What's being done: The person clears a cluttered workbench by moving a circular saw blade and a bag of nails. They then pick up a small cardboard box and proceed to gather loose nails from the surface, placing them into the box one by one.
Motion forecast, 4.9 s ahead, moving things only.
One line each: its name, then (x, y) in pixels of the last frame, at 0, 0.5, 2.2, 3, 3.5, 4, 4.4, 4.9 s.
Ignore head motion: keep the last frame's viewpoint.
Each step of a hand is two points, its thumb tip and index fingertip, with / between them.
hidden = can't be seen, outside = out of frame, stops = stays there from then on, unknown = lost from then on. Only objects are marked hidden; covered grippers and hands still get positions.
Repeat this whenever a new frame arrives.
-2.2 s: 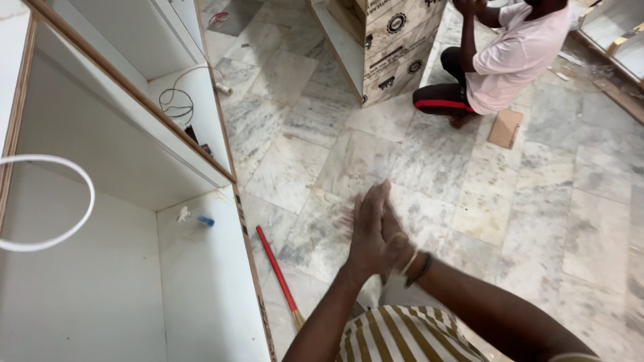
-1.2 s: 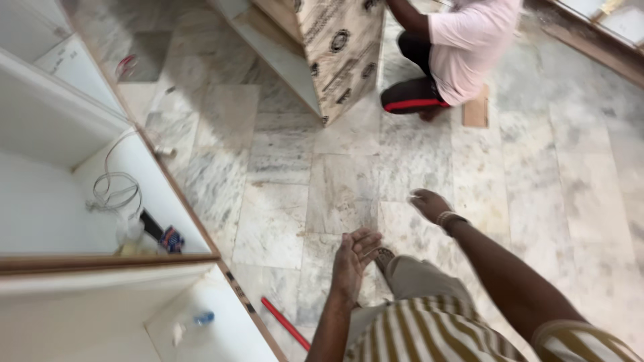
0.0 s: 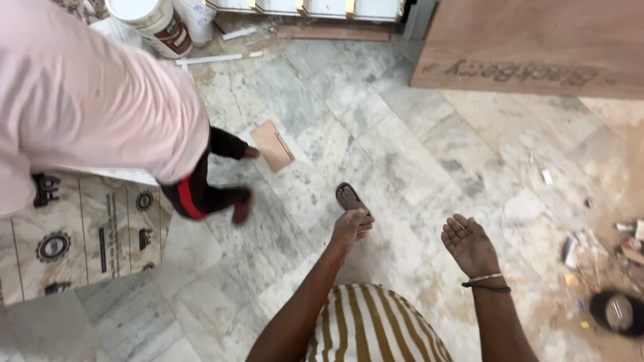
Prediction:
left hand: (360, 212)/(367, 213) (279, 53)/(287, 60) outside/(2, 36) (38, 52)/(49, 59) outside outside outside outside
right hand: (473, 221)/(456, 219) (382, 39)/(372, 47) outside unknown

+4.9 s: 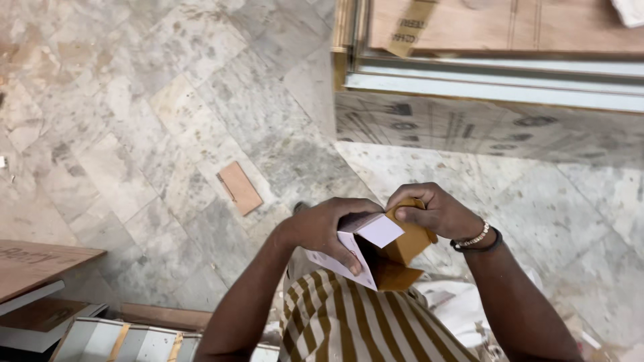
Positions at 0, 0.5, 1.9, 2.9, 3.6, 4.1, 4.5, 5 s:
small pink cardboard box: (370, 248) (102, 178) outside outside outside outside outside outside
left hand: (355, 272)/(381, 215) (150, 211)/(152, 156) outside outside outside outside outside outside
right hand: (396, 215)/(388, 214) (164, 143)/(172, 138) outside outside outside outside outside outside

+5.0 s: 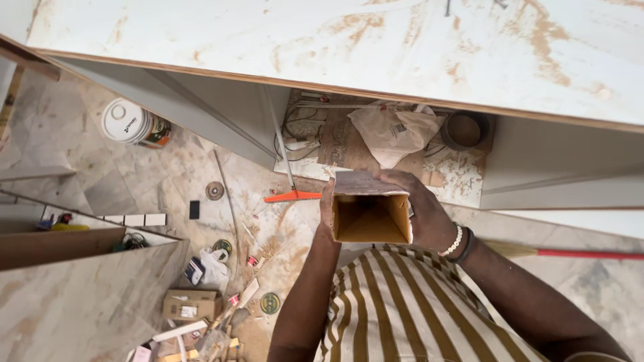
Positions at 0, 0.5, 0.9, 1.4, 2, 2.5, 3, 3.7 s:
small pink cardboard box: (370, 206) (348, 165) (340, 149) (351, 156) (362, 161) (372, 169) (185, 10) outside
left hand: (329, 182)/(363, 172) (370, 205)/(328, 163) (368, 174)/(325, 145) (371, 184)/(318, 153) (373, 191)/(330, 154) (381, 195)/(333, 159) (315, 155)/(247, 72) (437, 17)/outside
right hand: (375, 237)/(384, 178) (347, 200)/(382, 152) (457, 26)/outside outside outside outside outside unknown

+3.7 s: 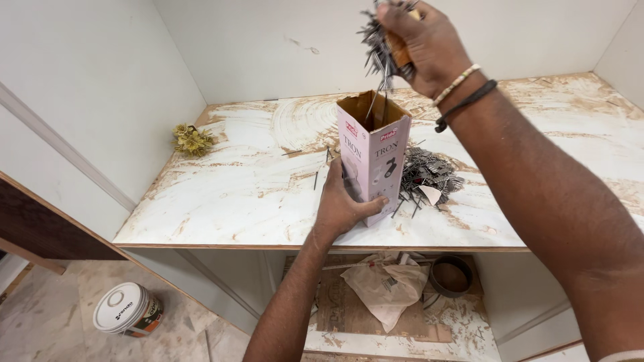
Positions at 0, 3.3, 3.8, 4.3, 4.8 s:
bunch of loose nails: (380, 42) hidden hidden hidden (358, 63)

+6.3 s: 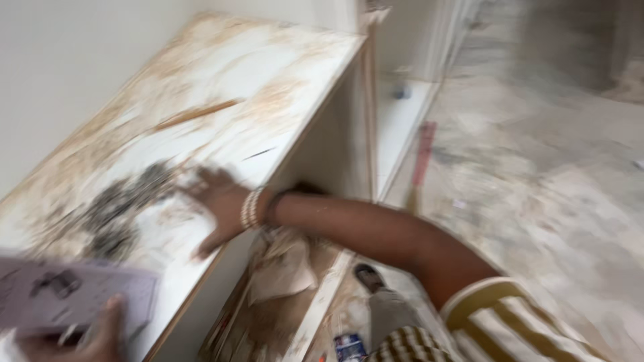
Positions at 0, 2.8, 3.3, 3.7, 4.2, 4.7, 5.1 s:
small pink cardboard box: hidden outside outside (7, 338) (16, 321) outside (2, 336)
bunch of loose nails: (126, 206) hidden outside outside outside (119, 206) (119, 206)

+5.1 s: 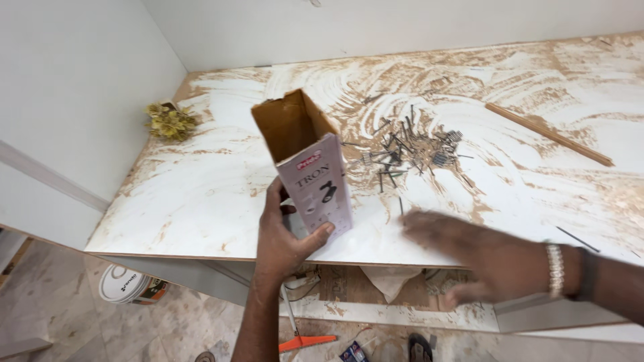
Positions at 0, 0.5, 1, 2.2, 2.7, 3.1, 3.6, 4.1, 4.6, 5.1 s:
small pink cardboard box: (306, 169) (292, 174) (309, 165) (309, 166) (310, 164) (313, 165) (310, 164) (317, 163) stops
bunch of loose nails: (413, 149) (413, 149) (413, 142) (407, 147) (388, 148) (406, 163) (389, 157) (392, 156) (400, 154) (341, 18)
left hand: (331, 229)/(290, 176) (326, 229)/(294, 192) (333, 230)/(290, 174) (332, 226)/(286, 173) stops
right hand: (446, 287)/(411, 221) (516, 245)/(534, 178) (425, 197)/(449, 131) (396, 154)/(410, 127) (381, 160)/(398, 141) (401, 180)/(405, 153) (386, 150)/(408, 151) (386, 170)/(402, 160) (395, 151)/(405, 163) outside/(344, 3)

